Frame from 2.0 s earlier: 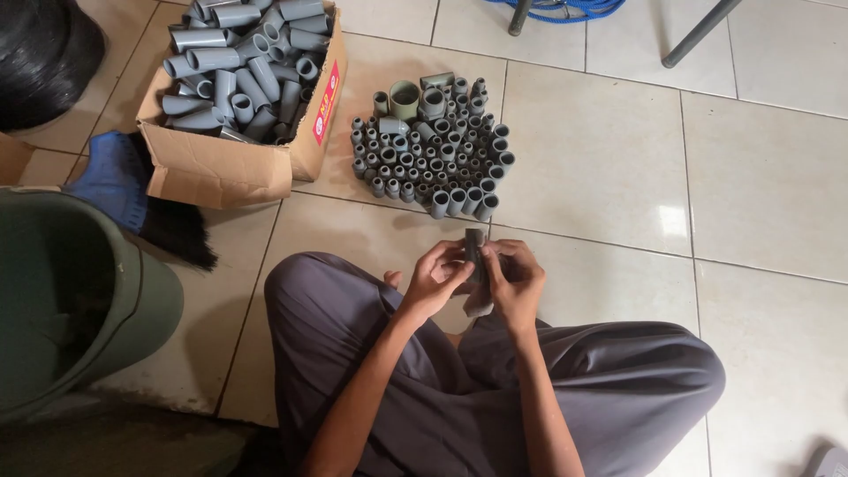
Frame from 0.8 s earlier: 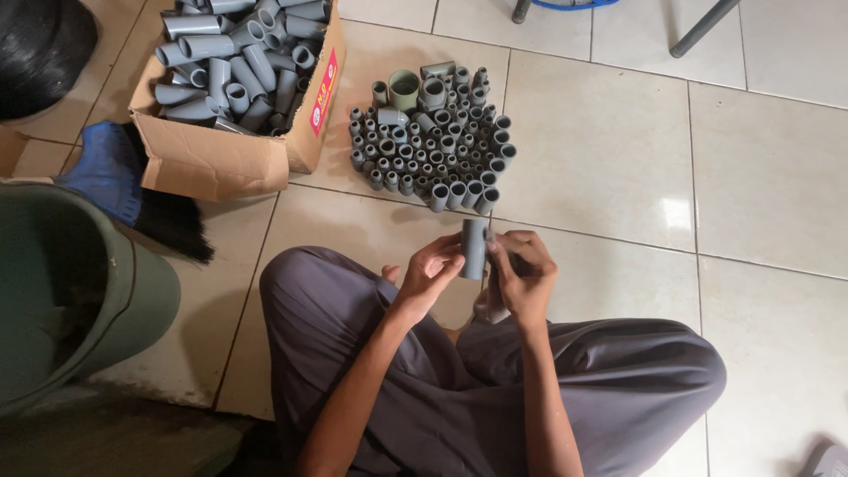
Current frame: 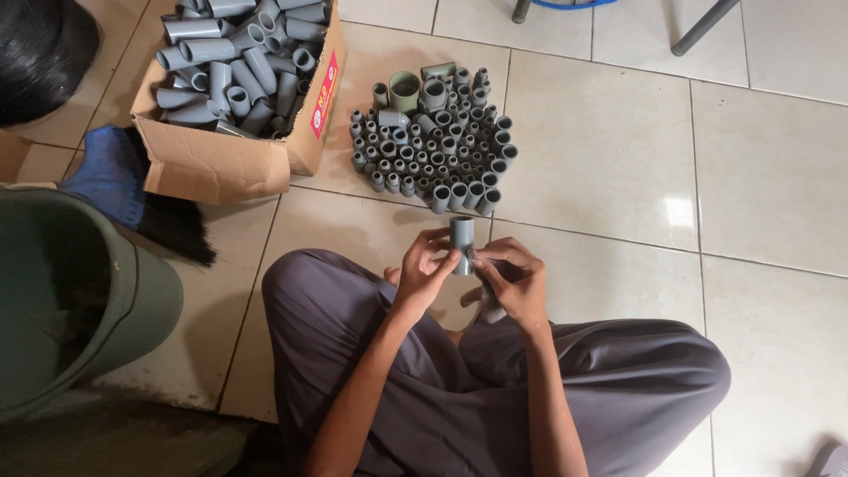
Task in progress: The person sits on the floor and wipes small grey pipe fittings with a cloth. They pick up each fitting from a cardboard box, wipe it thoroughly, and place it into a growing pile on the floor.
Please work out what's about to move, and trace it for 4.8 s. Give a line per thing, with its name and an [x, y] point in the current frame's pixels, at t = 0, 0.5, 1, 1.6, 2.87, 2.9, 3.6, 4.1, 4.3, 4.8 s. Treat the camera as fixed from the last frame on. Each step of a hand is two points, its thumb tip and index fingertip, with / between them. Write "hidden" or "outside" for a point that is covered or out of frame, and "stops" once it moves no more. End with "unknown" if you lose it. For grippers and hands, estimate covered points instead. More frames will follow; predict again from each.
grey pipe fitting: [462, 246] [477, 260] [465, 249] [472, 248] [458, 240] [461, 239] [466, 244] stops
grey-brown wiping cloth: [492, 294] [495, 293] [486, 288] [489, 293] [497, 280] [498, 279] [502, 280] [499, 282] [494, 292] [487, 295]
left hand: [459, 253]/[453, 232] [474, 263]/[473, 254] [466, 248]/[461, 241] [480, 268]/[480, 246] [467, 258]/[467, 230] [466, 255]/[467, 227] [470, 259]/[470, 236] [471, 259]/[467, 232] [466, 253]/[467, 229] [468, 261]/[466, 234]
right hand: [472, 259]/[475, 254] [494, 243]/[496, 240] [474, 254]/[478, 252] [484, 247]/[487, 246] [469, 260]/[469, 263] [465, 263]/[467, 265] [477, 258]/[474, 259] [477, 257]/[478, 259] [480, 249]/[481, 252] [478, 248]/[478, 248]

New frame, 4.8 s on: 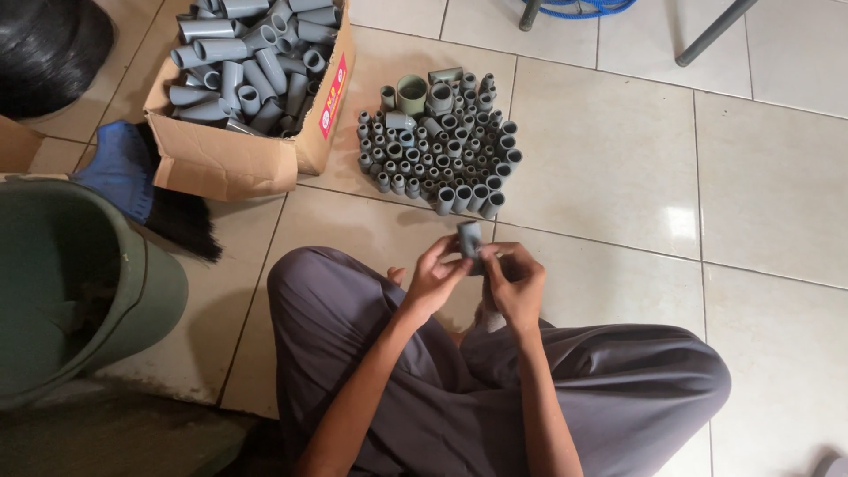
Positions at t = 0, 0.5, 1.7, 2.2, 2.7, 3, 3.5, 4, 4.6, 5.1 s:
grey pipe fitting: [470, 245] [484, 261] [447, 263] [415, 205] [428, 203] stops
grey pipe fitting: [221, 49] [221, 49] [221, 49] [221, 49] [221, 49] [221, 49] [221, 49] [221, 49] [222, 45] [226, 25]
grey-brown wiping cloth: [490, 294] [495, 305] [467, 296] [488, 309] [485, 304] [485, 303] [474, 289] [470, 264] [487, 287] [478, 284]
left hand: [472, 261]/[470, 234] [479, 273]/[484, 245] [452, 260]/[444, 230] [421, 210]/[413, 180] [426, 220]/[414, 210] [430, 216]/[422, 212] [468, 255]/[463, 250] [471, 269]/[461, 265] [230, 87]/[215, 24] [233, 53]/[220, 23]
right hand: [482, 248]/[482, 248] [496, 254]/[491, 259] [463, 245]/[462, 246] [479, 269]/[477, 267] [474, 268]/[472, 268] [478, 267]/[477, 266] [486, 269]/[493, 258] [489, 260]/[486, 264] [515, 271]/[502, 261] [500, 269]/[499, 271]

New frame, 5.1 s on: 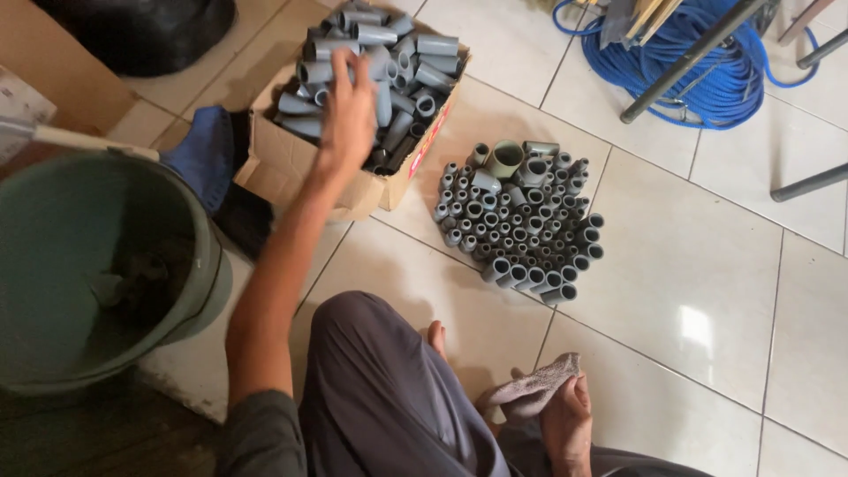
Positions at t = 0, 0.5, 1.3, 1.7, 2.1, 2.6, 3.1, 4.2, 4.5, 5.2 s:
grey pipe fitting: [370, 65] [541, 360] [538, 346] [533, 340] [530, 333] [544, 352] [525, 348] [542, 351] [546, 355] [551, 359]
grey-brown wiping cloth: [537, 386] [558, 400] [532, 403] [524, 397] [558, 382] [562, 408] [588, 428] [550, 387] [554, 392] [570, 389]
left hand: [365, 90]/[365, 61] [554, 337]/[556, 317] [545, 347]/[542, 310] [534, 329]/[530, 304] [528, 323]/[531, 296] [559, 381]/[563, 375] [556, 374]/[556, 356] [547, 349]/[549, 315] [554, 353]/[555, 319] [555, 370]/[551, 322]
right hand: [565, 377]/[563, 379] [582, 384]/[589, 384] [553, 362]/[550, 358] [541, 372]/[537, 359] [609, 388]/[599, 371] [577, 389]/[584, 385] [617, 406]/[602, 419] [562, 367]/[594, 358] [550, 367]/[556, 362] [574, 361]/[576, 355]

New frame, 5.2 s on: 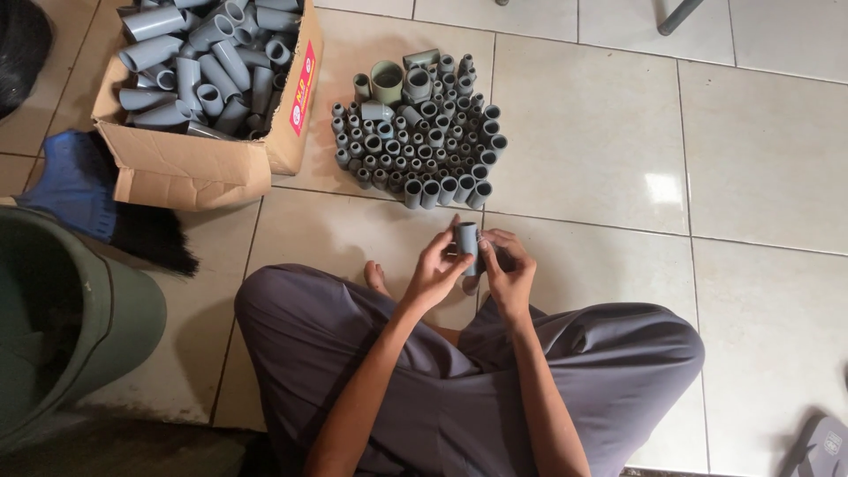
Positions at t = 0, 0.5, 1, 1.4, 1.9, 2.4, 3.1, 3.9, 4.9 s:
left hand: [475, 257]/[460, 215] [465, 247]/[465, 237] [472, 246]/[471, 227] [472, 250]/[462, 222] [478, 257]/[478, 238] [471, 251]/[470, 233] [480, 257]/[476, 236] [475, 256]/[470, 237] [465, 245]/[461, 234]
right hand: [480, 240]/[482, 234] [486, 249]/[486, 243] [485, 241]/[489, 238] [487, 240]/[484, 239] [500, 231]/[498, 231] [488, 239]/[488, 242] [484, 238]/[484, 239] [483, 232]/[480, 234] [470, 246]/[472, 245]

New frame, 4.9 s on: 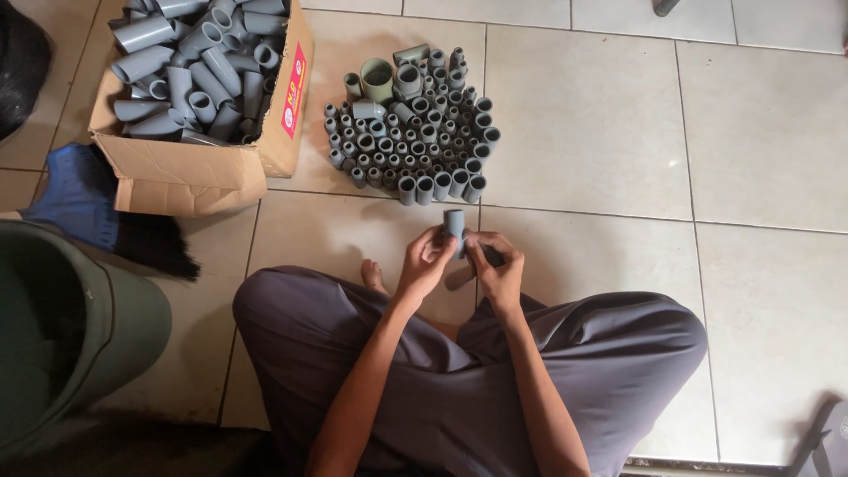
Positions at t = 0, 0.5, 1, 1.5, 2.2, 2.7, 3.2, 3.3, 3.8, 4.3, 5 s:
grey pipe fitting: [454, 233] [463, 237] [455, 238] [467, 241] [468, 242] [476, 248] [465, 235] [466, 235] [468, 238] [472, 238] [471, 231]
grey-brown wiping cloth: [473, 266] [476, 268] [471, 281] [469, 279] [474, 277] [480, 276] [486, 279] [486, 277] [488, 277] [485, 271] [480, 275]
left hand: [460, 238]/[457, 227] [461, 244]/[454, 230] [462, 244]/[454, 233] [476, 257]/[464, 235] [467, 247]/[460, 240] [482, 260]/[470, 248] [463, 238]/[460, 225] [463, 238]/[457, 219] [462, 248]/[456, 224] [474, 248]/[468, 228] [470, 235]/[473, 222]
right hand: [464, 238]/[466, 237] [475, 228]/[474, 228] [469, 237]/[470, 242] [482, 235]/[477, 237] [484, 239]/[479, 241] [490, 236]/[489, 236] [479, 249]/[481, 244] [478, 248]/[481, 244] [476, 251]/[478, 248] [485, 242]/[487, 240] [480, 243]/[481, 243]

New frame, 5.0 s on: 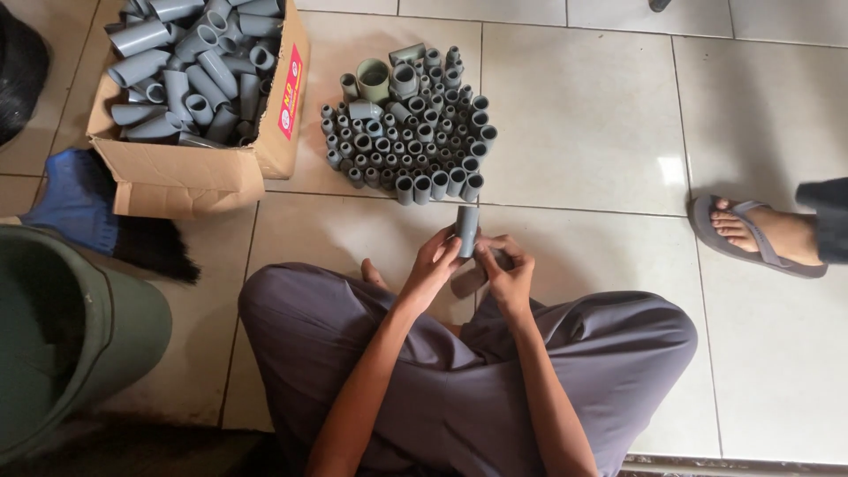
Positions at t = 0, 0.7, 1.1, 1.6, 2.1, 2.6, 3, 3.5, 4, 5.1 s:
grey-brown wiping cloth: [476, 274] [480, 277] [487, 272] [478, 272] [481, 277] [476, 267] [477, 274] [479, 273] [479, 276] [489, 260]
left hand: [465, 235]/[468, 222] [464, 240]/[463, 227] [473, 249]/[476, 239] [468, 248]/[462, 228] [473, 250]/[465, 232] [466, 244]/[452, 220] [473, 250]/[461, 236] [473, 249]/[467, 235] [458, 242]/[450, 223] [458, 243]/[462, 226]
right hand: [476, 243]/[477, 242] [474, 239]/[478, 238] [491, 229]/[491, 230] [475, 239]/[477, 240] [479, 235]/[481, 235] [479, 236]/[481, 238] [472, 241]/[476, 240] [483, 231]/[483, 231] [473, 241]/[475, 240] [478, 237]/[480, 244]

